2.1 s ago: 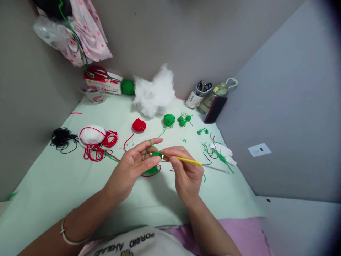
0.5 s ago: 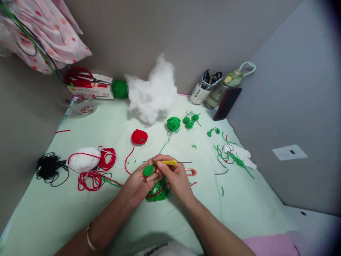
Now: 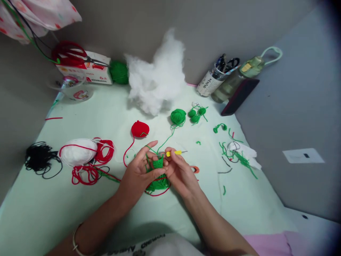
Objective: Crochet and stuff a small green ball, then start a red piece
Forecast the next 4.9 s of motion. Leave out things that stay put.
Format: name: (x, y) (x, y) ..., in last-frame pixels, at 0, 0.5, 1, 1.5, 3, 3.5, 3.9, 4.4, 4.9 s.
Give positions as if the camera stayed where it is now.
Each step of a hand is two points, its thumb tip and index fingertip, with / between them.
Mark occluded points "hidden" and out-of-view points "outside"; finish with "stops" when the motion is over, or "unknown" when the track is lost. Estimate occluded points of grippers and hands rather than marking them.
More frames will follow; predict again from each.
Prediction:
yellow-handled crochet hook: (174, 153) (172, 153) (173, 154) (174, 154) (181, 159) (197, 162) (201, 165) (195, 164) (201, 173)
small green crochet piece: (158, 164) (163, 163) (161, 165) (160, 164) (161, 167) (163, 173) (159, 170) (155, 171) (158, 173)
left hand: (168, 170)/(156, 143) (166, 170)/(157, 143) (164, 170)/(162, 147) (166, 169)/(158, 145) (167, 166)/(166, 156) (166, 171)/(166, 157) (162, 173)/(164, 155) (155, 170)/(164, 156) (160, 171)/(165, 156)
right hand: (171, 151)/(166, 151) (171, 149)/(167, 150) (171, 150)/(166, 152) (171, 151)/(167, 152) (172, 156)/(163, 158) (192, 158)/(177, 160) (190, 162)/(180, 162) (186, 160)/(174, 158) (187, 167)/(175, 166)

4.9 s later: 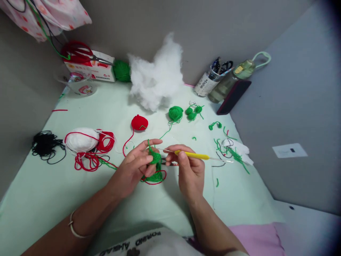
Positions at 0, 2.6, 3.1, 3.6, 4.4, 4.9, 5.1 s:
yellow-handled crochet hook: (192, 155) (211, 145) (220, 163) (236, 168) (218, 213) (223, 174) (228, 168)
small green crochet piece: (155, 157) (193, 153) (194, 175) (204, 172) (182, 179) (178, 172) (177, 172)
loose coil of green yarn: (154, 175) hidden (131, 179) (126, 188) (123, 174) stops
right hand: (180, 150)/(169, 150) (198, 141)/(191, 145) (199, 159)/(187, 163) (214, 157)/(201, 156) (192, 177)/(191, 176) (200, 165)/(190, 161) (211, 163)/(197, 164)

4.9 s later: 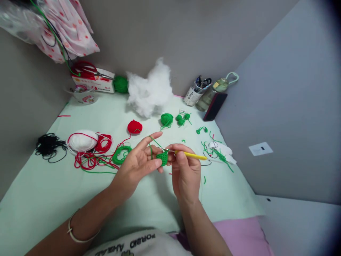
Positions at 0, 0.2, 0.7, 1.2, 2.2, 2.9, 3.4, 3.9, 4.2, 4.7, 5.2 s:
yellow-handled crochet hook: (193, 156) (195, 151) (201, 163) (200, 156) (194, 153) (200, 160) (198, 158) (200, 164) (188, 172) (190, 158) (195, 153)
small green crochet piece: (163, 158) (162, 158) (157, 156) (158, 157) (160, 159) (157, 158) (156, 157) (155, 156) (156, 156) (160, 160) (156, 160)
left hand: (163, 159)/(162, 133) (161, 155)/(161, 134) (158, 156)/(158, 136) (161, 154)/(163, 138) (162, 155)/(165, 142) (159, 156)/(160, 140) (158, 156)/(160, 141) (157, 153)/(162, 140) (162, 158)/(161, 139) (161, 156)/(165, 143) (157, 158)/(162, 143)
right hand: (178, 151)/(171, 149) (185, 148)/(176, 150) (178, 158)/(168, 159) (180, 153)/(171, 154) (178, 151)/(170, 153) (181, 157)/(172, 158) (179, 156)/(169, 158) (176, 159)/(168, 158) (166, 161)/(158, 158) (174, 154)/(167, 153) (179, 152)/(170, 156)

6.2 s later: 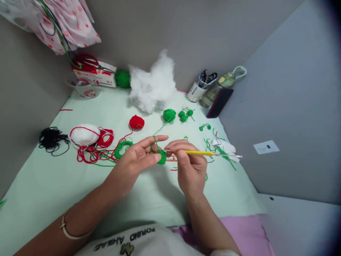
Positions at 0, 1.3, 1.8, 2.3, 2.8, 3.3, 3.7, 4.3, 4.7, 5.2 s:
yellow-handled crochet hook: (197, 153) (200, 146) (174, 193) (192, 158) (190, 155) (199, 145) (178, 190) (200, 149) (204, 160) (205, 160)
right hand: (179, 150)/(170, 152) (185, 146)/(176, 152) (165, 163)/(154, 164) (170, 153)/(162, 151) (175, 149)/(168, 149) (184, 146)/(174, 150) (168, 162)/(159, 158) (186, 147)/(176, 149) (185, 154)/(175, 153) (188, 155)/(177, 155)

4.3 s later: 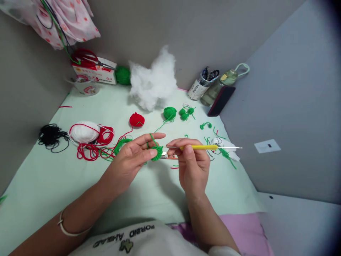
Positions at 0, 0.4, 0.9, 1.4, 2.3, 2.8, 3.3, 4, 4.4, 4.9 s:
yellow-handled crochet hook: (200, 147) (205, 158) (206, 158) (202, 168) (200, 157) (198, 166) (196, 165) (201, 151) (182, 192) (203, 157)
left hand: (160, 149)/(165, 137) (161, 148)/(164, 134) (160, 149)/(163, 138) (162, 150)/(165, 138) (160, 151)/(159, 131) (159, 151)/(159, 132) (164, 151)/(164, 134) stops
right hand: (186, 145)/(177, 146) (186, 152)/(175, 151) (189, 153)/(177, 152) (181, 157)/(172, 153) (180, 152)/(170, 153) (176, 158)/(165, 158) (179, 156)/(171, 153) (183, 150)/(174, 152) (163, 165)/(156, 160) (184, 151)/(174, 152)

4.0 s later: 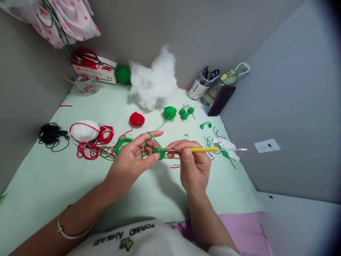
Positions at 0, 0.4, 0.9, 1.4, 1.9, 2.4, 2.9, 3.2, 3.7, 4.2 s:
yellow-handled crochet hook: (201, 150) (182, 191) (203, 156) (198, 144) (193, 152) (197, 154) (201, 151) (201, 154) (195, 158) (202, 148)
small green crochet piece: (159, 154) (155, 151) (156, 154) (155, 156) (163, 156) (161, 157) (158, 155) (159, 155) (167, 160) (160, 151)
left hand: (161, 152)/(161, 133) (158, 154)/(160, 134) (158, 148)/(163, 133) (160, 153)/(169, 140) (165, 153)/(164, 130) (163, 150)/(164, 148) (160, 147)/(160, 148) (160, 149)/(161, 149) (170, 155)/(170, 133) (165, 153)/(164, 133)
right hand: (183, 149)/(174, 150) (163, 164)/(156, 158) (184, 150)/(175, 150) (188, 142)/(180, 147) (176, 149)/(169, 149) (180, 147)/(172, 146) (184, 148)/(177, 148) (182, 150)/(175, 150) (176, 153)/(170, 151) (186, 147)/(176, 149)

